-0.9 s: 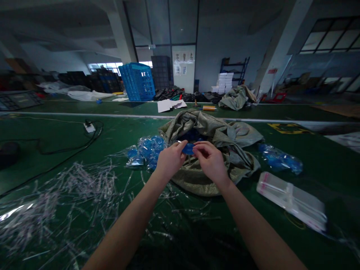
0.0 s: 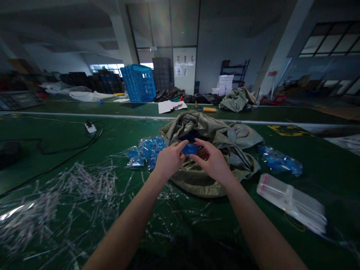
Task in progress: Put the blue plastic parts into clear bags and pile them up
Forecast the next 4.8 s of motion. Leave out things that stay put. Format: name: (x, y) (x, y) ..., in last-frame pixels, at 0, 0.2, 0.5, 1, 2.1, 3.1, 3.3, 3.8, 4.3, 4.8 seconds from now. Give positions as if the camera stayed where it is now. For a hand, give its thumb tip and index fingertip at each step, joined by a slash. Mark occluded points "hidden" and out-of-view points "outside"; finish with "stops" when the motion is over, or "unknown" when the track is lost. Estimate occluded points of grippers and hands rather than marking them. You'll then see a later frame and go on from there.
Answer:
blue plastic part: (190, 149) (193, 148) (191, 149) (189, 154) (191, 147) (191, 144) (190, 146) (190, 145) (192, 146) (193, 141)
small clear plastic bag: (186, 149) (185, 145) (185, 146) (187, 151) (188, 142) (185, 137) (186, 138) (188, 139) (186, 139) (187, 134)
left hand: (183, 152)/(188, 142) (182, 150)/(182, 137) (183, 149)/(182, 142) (182, 148)/(183, 145) (186, 147)/(187, 142) (182, 143)/(182, 152) (182, 144)/(183, 151) (182, 144)/(180, 144) (188, 147)/(186, 147) (191, 150)/(189, 146)
right hand: (192, 156)/(193, 141) (195, 154)/(194, 145) (194, 155)/(191, 146) (194, 160)/(187, 150) (192, 154)/(192, 144) (193, 152)/(197, 144) (193, 153)/(196, 143) (192, 152)/(195, 143) (193, 153)/(196, 144) (195, 148)/(194, 146)

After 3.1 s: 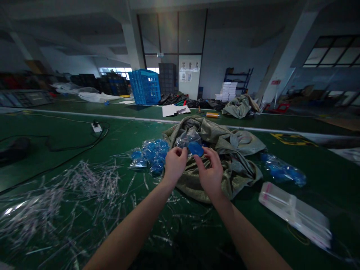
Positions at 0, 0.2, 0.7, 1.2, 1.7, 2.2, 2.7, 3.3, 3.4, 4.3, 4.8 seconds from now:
blue plastic part: (195, 149) (194, 150) (194, 150) (195, 150) (197, 145) (198, 145) (201, 144) (196, 146) (197, 146) (202, 144) (199, 144)
small clear plastic bag: (190, 142) (190, 142) (192, 144) (190, 143) (192, 139) (194, 140) (196, 139) (193, 140) (194, 143) (199, 137) (195, 143)
left hand: (186, 147)/(186, 156) (186, 148)/(186, 155) (186, 148)/(184, 148) (191, 151)/(190, 151) (194, 154)/(193, 151) (189, 151)/(189, 153) (198, 157)/(193, 159) (195, 155)/(194, 154) (197, 157)/(196, 155) (197, 160)/(196, 162) (178, 140)/(185, 149)
right hand: (197, 156)/(201, 149) (196, 157)/(199, 148) (195, 156)/(198, 148) (197, 157)/(199, 149) (199, 153)/(198, 150) (200, 152)/(196, 153) (203, 150)/(203, 147) (199, 153)/(201, 148) (200, 153)/(201, 149) (204, 151)/(202, 150) (203, 150)/(203, 147)

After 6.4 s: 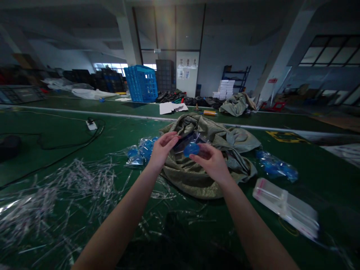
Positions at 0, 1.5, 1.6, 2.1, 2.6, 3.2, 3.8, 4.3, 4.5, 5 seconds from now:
blue plastic part: (192, 150) (183, 158) (184, 160) (181, 169) (181, 175) (186, 181) (188, 184) (188, 185) (188, 185) (189, 181)
small clear plastic bag: (187, 145) (184, 154) (185, 155) (182, 164) (182, 170) (186, 178) (189, 181) (189, 182) (188, 181) (189, 176)
left hand: (178, 140)/(180, 136) (179, 150)/(180, 148) (177, 151)/(178, 150) (175, 156)/(177, 155) (173, 158)/(174, 159) (178, 165)/(177, 166) (193, 169)/(193, 166) (191, 168)/(189, 169) (184, 161)/(185, 162) (156, 158)/(155, 157)
right hand: (191, 156)/(194, 147) (194, 154)/(194, 155) (194, 155)/(193, 156) (190, 160)/(190, 160) (194, 163)/(193, 164) (196, 168)/(196, 168) (195, 169)/(191, 167) (194, 170)/(190, 170) (193, 170)/(190, 170) (197, 165)/(197, 165)

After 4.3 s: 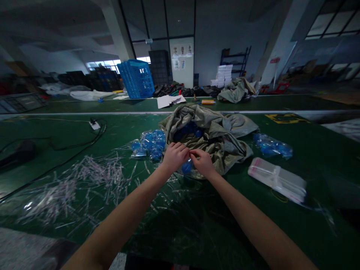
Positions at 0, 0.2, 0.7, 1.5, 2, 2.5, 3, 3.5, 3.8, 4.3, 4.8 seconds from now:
left hand: (188, 152)/(187, 154) (182, 147)/(183, 148) (157, 147)/(155, 147) (179, 154)/(180, 155) (175, 146)/(175, 156) (181, 157)/(180, 163) (181, 164)/(181, 167) (183, 165)/(179, 168) (182, 166)/(179, 169) (183, 164)/(181, 165) (182, 165)/(179, 165)
right hand: (191, 155)/(187, 155) (190, 154)/(188, 155) (194, 150)/(195, 150) (194, 156)/(194, 154) (195, 156)/(194, 155) (198, 152)/(199, 153) (196, 163)/(200, 156) (195, 166)/(198, 160) (194, 168)/(196, 162) (192, 167)/(193, 166) (191, 166)/(196, 165)

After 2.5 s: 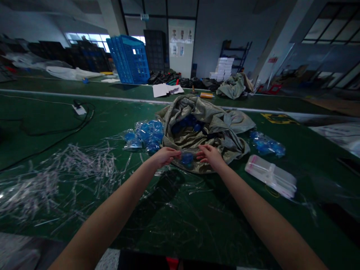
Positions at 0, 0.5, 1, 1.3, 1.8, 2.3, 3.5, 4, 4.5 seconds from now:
small clear plastic bag: hidden hidden hidden hidden hidden hidden (262, 166) (275, 167) (219, 153)
left hand: (183, 151)/(180, 157) (182, 159)/(181, 161) (183, 160)/(178, 162) (182, 160)/(178, 163) (184, 158)/(181, 159) (184, 160)/(180, 159) (182, 131)/(180, 129) (194, 142)/(194, 137) (214, 159)/(215, 157)
right hand: (199, 147)/(200, 148) (197, 158)/(201, 151) (196, 161)/(198, 155) (194, 163)/(196, 157) (192, 162)/(193, 160) (194, 161)/(198, 160) (261, 172)/(264, 174) (284, 170)/(285, 167) (226, 147)/(225, 150)

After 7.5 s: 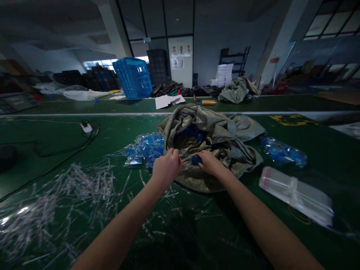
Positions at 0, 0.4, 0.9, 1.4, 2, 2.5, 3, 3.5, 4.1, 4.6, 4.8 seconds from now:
blue plastic part: (196, 160) (189, 162) (191, 161) (191, 159) (193, 148) (193, 147) (195, 146) (187, 152) (180, 149) (179, 151) (182, 154)
small clear plastic bag: (182, 157) (184, 164) (186, 160) (187, 155) (186, 141) (187, 140) (189, 143) (185, 149) (184, 147) (179, 145) (183, 148)
left hand: (179, 157)/(177, 158) (181, 157)/(179, 158) (181, 156)/(179, 158) (184, 156)/(181, 157) (189, 160)/(184, 158) (191, 163)/(190, 162) (185, 162)/(188, 163) (181, 149)/(180, 144) (177, 150)/(174, 150) (176, 154)/(176, 154) (178, 156)/(180, 155)
right hand: (199, 162)/(195, 155) (191, 165)/(188, 160) (192, 166)/(188, 155) (190, 165)/(193, 150) (194, 154)/(205, 144) (194, 154)/(207, 143) (195, 153)/(212, 138) (189, 160)/(207, 135) (203, 147)/(210, 132) (191, 153)/(191, 151) (195, 151)/(194, 152)

